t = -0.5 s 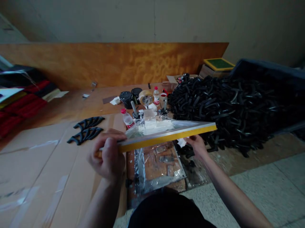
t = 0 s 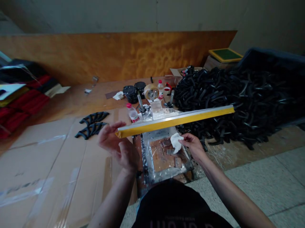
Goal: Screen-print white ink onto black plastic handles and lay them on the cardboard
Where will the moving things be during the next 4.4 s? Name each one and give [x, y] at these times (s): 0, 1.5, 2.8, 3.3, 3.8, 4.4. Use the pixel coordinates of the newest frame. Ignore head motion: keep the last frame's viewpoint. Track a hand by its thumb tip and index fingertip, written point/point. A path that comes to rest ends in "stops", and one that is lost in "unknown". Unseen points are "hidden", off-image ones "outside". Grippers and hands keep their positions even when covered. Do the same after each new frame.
crumpled white wiping cloth: [176, 142] [164, 147] hidden hidden [170, 146] [174, 152]
clear plastic bottle with red cap: [133, 114] [133, 114] [133, 114] hidden hidden [147, 156]
left hand: [128, 141]/[118, 129] [163, 153]/[169, 149] [140, 130]/[141, 131] unknown
right hand: [179, 141]/[181, 139] [167, 143]/[167, 144] [168, 145]/[170, 143] [176, 142]/[176, 142] [175, 145]/[174, 142] [175, 150]/[174, 147]

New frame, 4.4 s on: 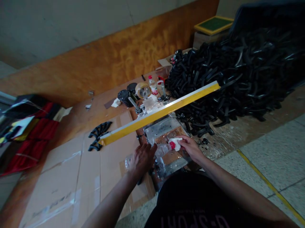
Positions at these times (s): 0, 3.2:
yellow-edged printing screen with green mesh: [157, 114] [172, 116]
crumpled white wiping cloth: [176, 143] [176, 137]
clear plastic bottle with red cap: [153, 153] [132, 117]
left hand: [152, 157]/[156, 147] [112, 132]/[123, 131]
right hand: [176, 141]/[175, 138] [179, 130]/[178, 127]

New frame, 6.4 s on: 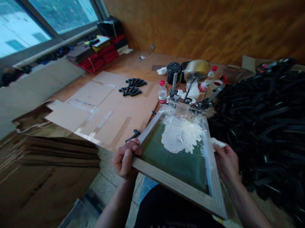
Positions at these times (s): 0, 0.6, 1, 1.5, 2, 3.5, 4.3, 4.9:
yellow-edged printing screen with green mesh: [177, 152] [168, 153] [165, 152] [164, 150] [166, 151] [164, 155] [166, 153] [166, 152]
crumpled white wiping cloth: [217, 142] [171, 144] [172, 144] [171, 138] [172, 144] [173, 139] [173, 139] [170, 134]
right hand: [217, 143]/[217, 141] [175, 139]/[168, 147] [175, 138]/[169, 145] [172, 135]/[169, 142] [174, 137]/[168, 144] [176, 139]/[171, 139] [176, 137]/[171, 140] [177, 135]/[171, 136]

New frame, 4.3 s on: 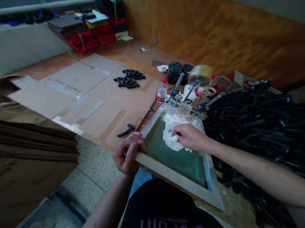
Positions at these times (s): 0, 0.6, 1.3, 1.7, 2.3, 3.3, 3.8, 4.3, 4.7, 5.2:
yellow-edged printing screen with green mesh: [176, 150] [175, 149] [176, 150] [177, 150] [176, 150] [175, 148] [175, 148] [176, 150] [177, 149] [187, 139]
crumpled white wiping cloth: [174, 137] [172, 132] [173, 134] [174, 140] [174, 138] [179, 131] [178, 128] [175, 136] [187, 138] [247, 139]
left hand: [134, 145]/[143, 145] [134, 145]/[142, 145] [135, 145]/[143, 145] [134, 145]/[142, 146] [134, 145]/[142, 145] [135, 146]/[143, 146] [135, 146]/[143, 147] [135, 146]/[143, 147] [135, 145]/[143, 145] [129, 127]/[146, 123]
right hand: [177, 136]/[171, 138] [178, 133]/[171, 134] [178, 134]/[172, 135] [178, 136]/[172, 138] [178, 136]/[173, 137] [175, 135]/[176, 132] [177, 131]/[176, 130] [181, 135]/[172, 137] [188, 143]/[183, 140] [247, 146]/[246, 136]

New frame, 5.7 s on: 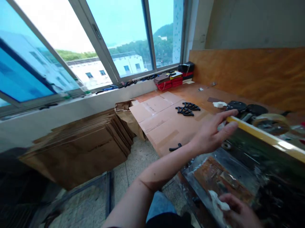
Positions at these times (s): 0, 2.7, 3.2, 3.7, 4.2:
yellow-edged printing screen with green mesh: [272, 149] [272, 161] stops
clear plastic bottle with red cap: [218, 124] [218, 124] [218, 124] [221, 122] [200, 131]
crumpled white wiping cloth: hidden [210, 115] [205, 139] [211, 160] [218, 164]
left hand: [235, 125]/[237, 113] [209, 114]/[207, 115] [201, 133]/[201, 134] [223, 128]/[221, 123] [196, 134]/[203, 127]

